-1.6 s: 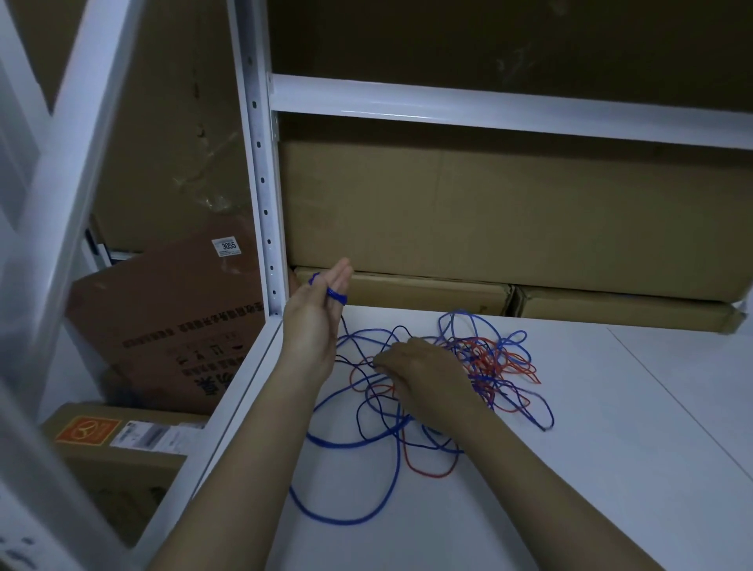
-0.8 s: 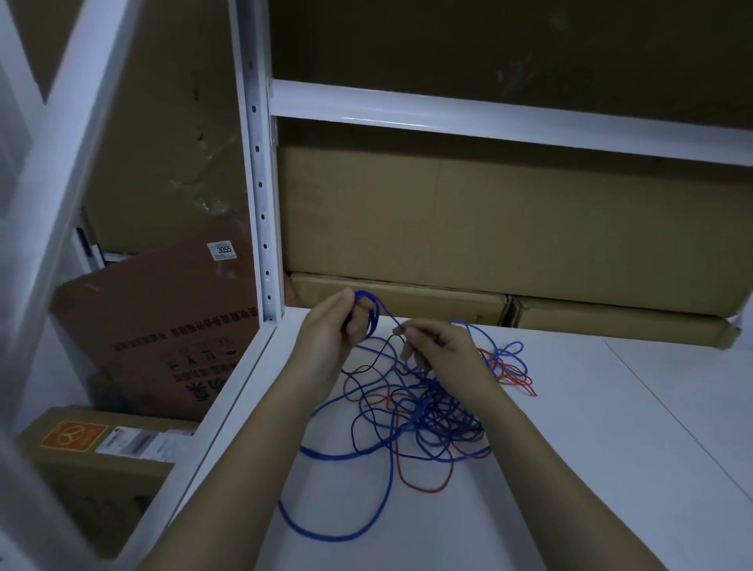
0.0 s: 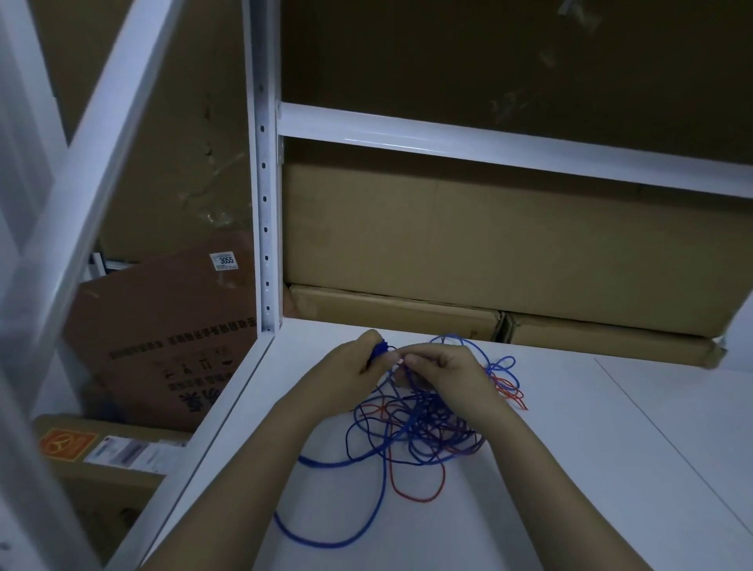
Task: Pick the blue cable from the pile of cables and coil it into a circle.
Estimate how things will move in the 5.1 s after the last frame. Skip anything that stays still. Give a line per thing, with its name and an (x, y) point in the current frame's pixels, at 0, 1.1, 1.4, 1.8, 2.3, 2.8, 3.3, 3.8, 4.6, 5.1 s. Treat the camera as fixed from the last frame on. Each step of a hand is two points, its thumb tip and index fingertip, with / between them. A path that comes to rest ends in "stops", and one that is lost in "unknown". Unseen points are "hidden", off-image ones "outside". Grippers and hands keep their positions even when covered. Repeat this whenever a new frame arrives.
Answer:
thin blue cable: (380, 352) (355, 298) (332, 284) (305, 284) (304, 287) (311, 297) (362, 334) (357, 330) (366, 221) (366, 211)
left hand: (394, 351)/(374, 365) (360, 292)/(341, 315) (337, 276)/(328, 299) (310, 276)/(302, 302) (313, 276)/(305, 304) (320, 287)/(312, 313) (340, 302)/(355, 339) (363, 334)/(374, 346) (345, 192)/(357, 210) (350, 178)/(374, 173)
right hand: (409, 356)/(393, 356) (409, 295)/(403, 291) (419, 337)/(420, 328) (445, 322)/(437, 346) (454, 352)/(424, 340) (406, 331)/(429, 369) (415, 333)/(412, 332) (363, 389)/(379, 407) (437, 286)/(433, 303) (404, 303)/(393, 312)

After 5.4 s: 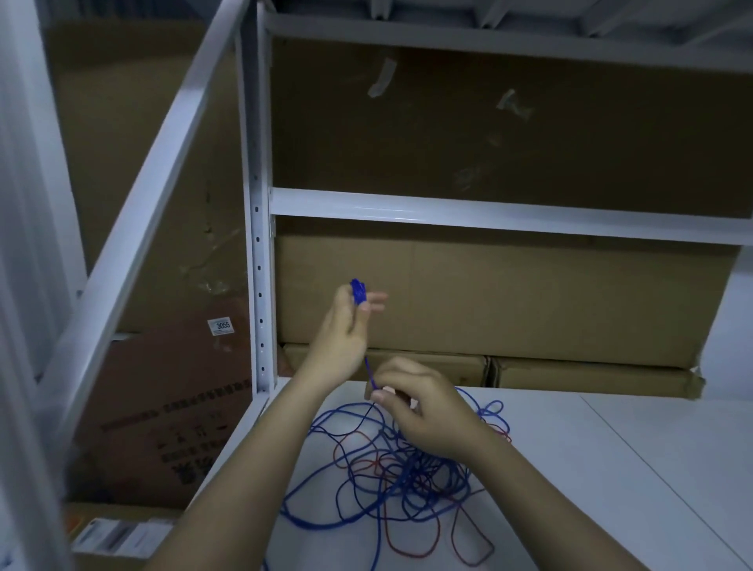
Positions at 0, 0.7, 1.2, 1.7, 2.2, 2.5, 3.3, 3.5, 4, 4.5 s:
thin blue cable: (359, 292) (353, 329) (370, 341) (329, 333) (317, 330) (352, 336) (357, 339) (336, 341) (368, 395) (363, 387)
left hand: (368, 300)/(379, 295) (362, 324)/(353, 338) (382, 340)/(368, 354) (344, 322)/(341, 341) (331, 317)/(325, 339) (367, 327)/(362, 348) (344, 321)/(368, 333) (333, 332)/(348, 325) (367, 370)/(366, 398) (362, 365)/(362, 388)
right hand: (374, 386)/(365, 394) (449, 376)/(438, 368) (392, 352)/(392, 317) (422, 377)/(416, 393) (450, 377)/(444, 373) (365, 373)/(357, 350) (379, 375)/(379, 396) (371, 403)/(375, 416) (380, 392)/(374, 398) (393, 373)/(376, 385)

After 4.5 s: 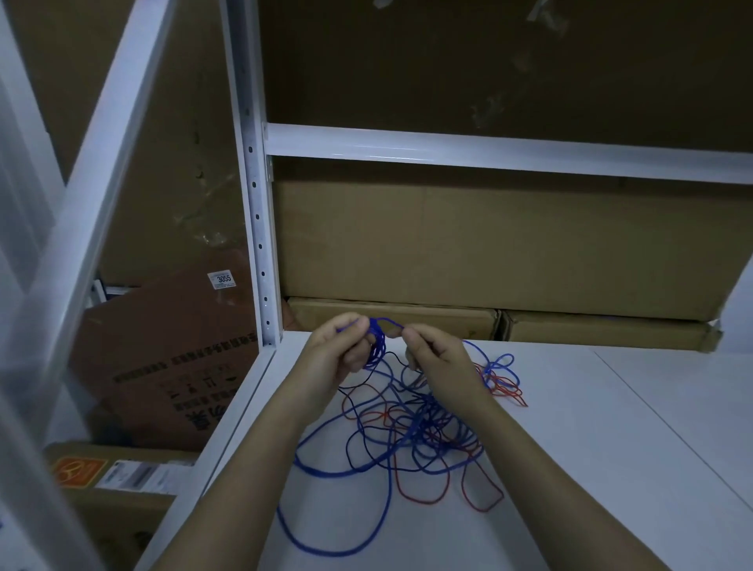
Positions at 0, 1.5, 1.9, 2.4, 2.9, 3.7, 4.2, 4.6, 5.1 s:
thin blue cable: (373, 341) (384, 337) (384, 326) (401, 366) (395, 327) (390, 323) (379, 318) (376, 319) (401, 354)
left hand: (372, 318)/(372, 343) (367, 313)/(374, 344) (368, 311)/(389, 321) (404, 329)/(399, 356) (381, 313)/(394, 324) (362, 300)/(374, 327) (355, 299)/(372, 317) (357, 309)/(377, 326) (387, 344)/(385, 342)
right hand: (405, 326)/(386, 339) (413, 308)/(406, 328) (399, 309)/(380, 317) (403, 331)/(394, 345) (402, 317)/(385, 323) (415, 312)/(410, 348) (392, 312)/(372, 321) (387, 317)/(372, 328) (410, 340)/(415, 354)

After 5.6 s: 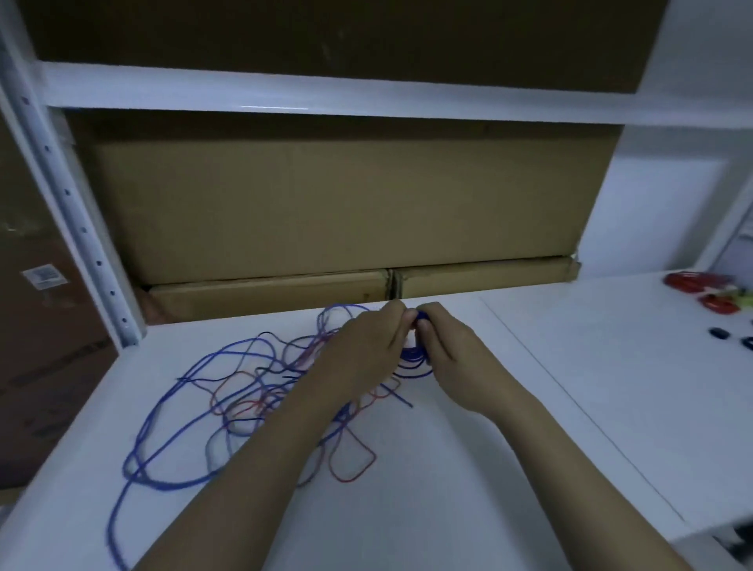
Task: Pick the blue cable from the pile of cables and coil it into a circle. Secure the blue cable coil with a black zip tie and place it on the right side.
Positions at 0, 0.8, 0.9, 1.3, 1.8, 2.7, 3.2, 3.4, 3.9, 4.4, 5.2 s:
thin blue cable: (414, 348) outside outside outside outside outside outside outside outside outside outside
left hand: (413, 312)/(404, 335) outside outside outside outside outside (752, 301)/outside (750, 298)/outside outside outside outside
right hand: (417, 318)/(407, 333) outside outside outside outside outside outside outside outside outside outside

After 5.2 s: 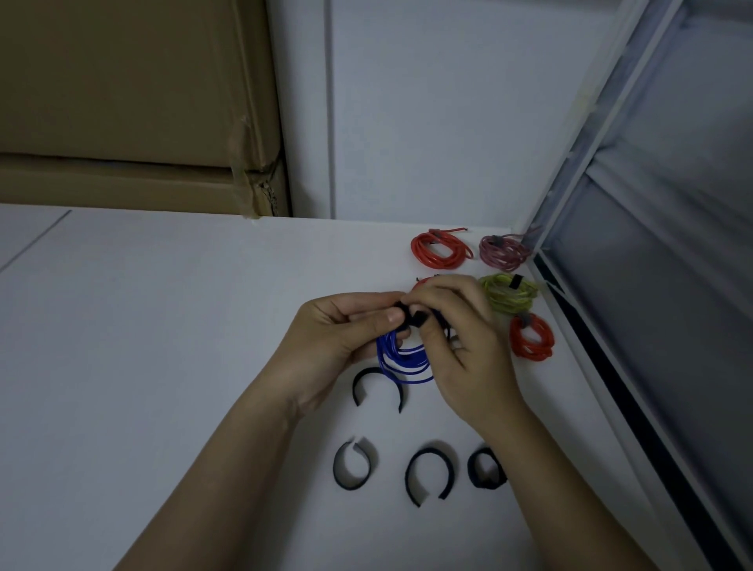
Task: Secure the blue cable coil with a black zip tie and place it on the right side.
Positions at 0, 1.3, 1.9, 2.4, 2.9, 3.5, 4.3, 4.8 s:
thin blue cable: (406, 352) (415, 359) (403, 341) (408, 320) (376, 255) (378, 243) (388, 253) (388, 245)
black cable tie strap: (409, 317) (419, 310) (414, 314) (425, 294) (382, 232) (380, 223) (392, 240) (391, 240)
left hand: (398, 319)/(411, 297) (405, 325)/(425, 311) (403, 309)/(388, 306) (409, 312)/(414, 282) (362, 232)/(373, 231) (371, 222)/(364, 221) (380, 214)/(375, 224) (350, 221)/(344, 213)
right hand: (425, 309)/(403, 295) (422, 309)/(423, 291) (419, 316)/(410, 306) (423, 291)/(410, 283) (397, 238)/(390, 226) (461, 211)/(444, 201) (493, 239)/(475, 230) (485, 246)/(466, 236)

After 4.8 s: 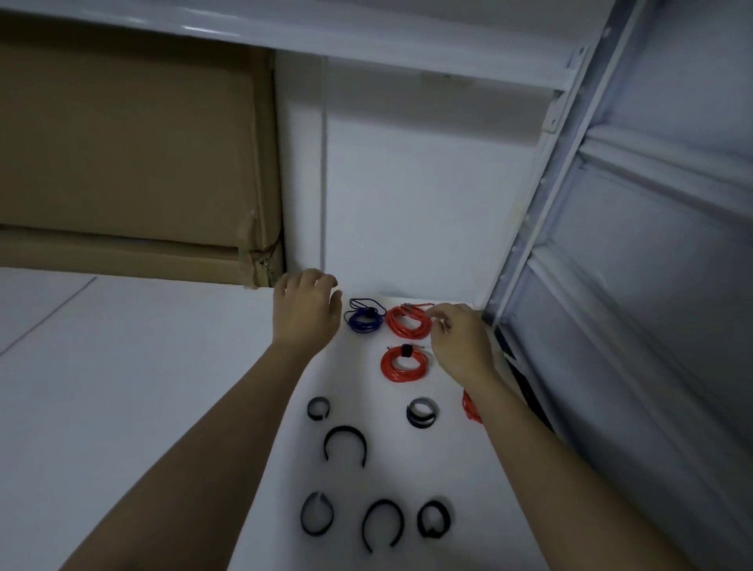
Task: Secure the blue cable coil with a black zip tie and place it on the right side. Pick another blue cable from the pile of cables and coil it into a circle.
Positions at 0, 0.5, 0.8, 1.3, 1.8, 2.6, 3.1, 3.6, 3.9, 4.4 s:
left hand: (331, 299)/(326, 291) outside outside outside outside outside outside outside outside outside
right hand: (440, 323)/(426, 314) (202, 331)/(194, 306) outside outside outside outside outside outside outside outside

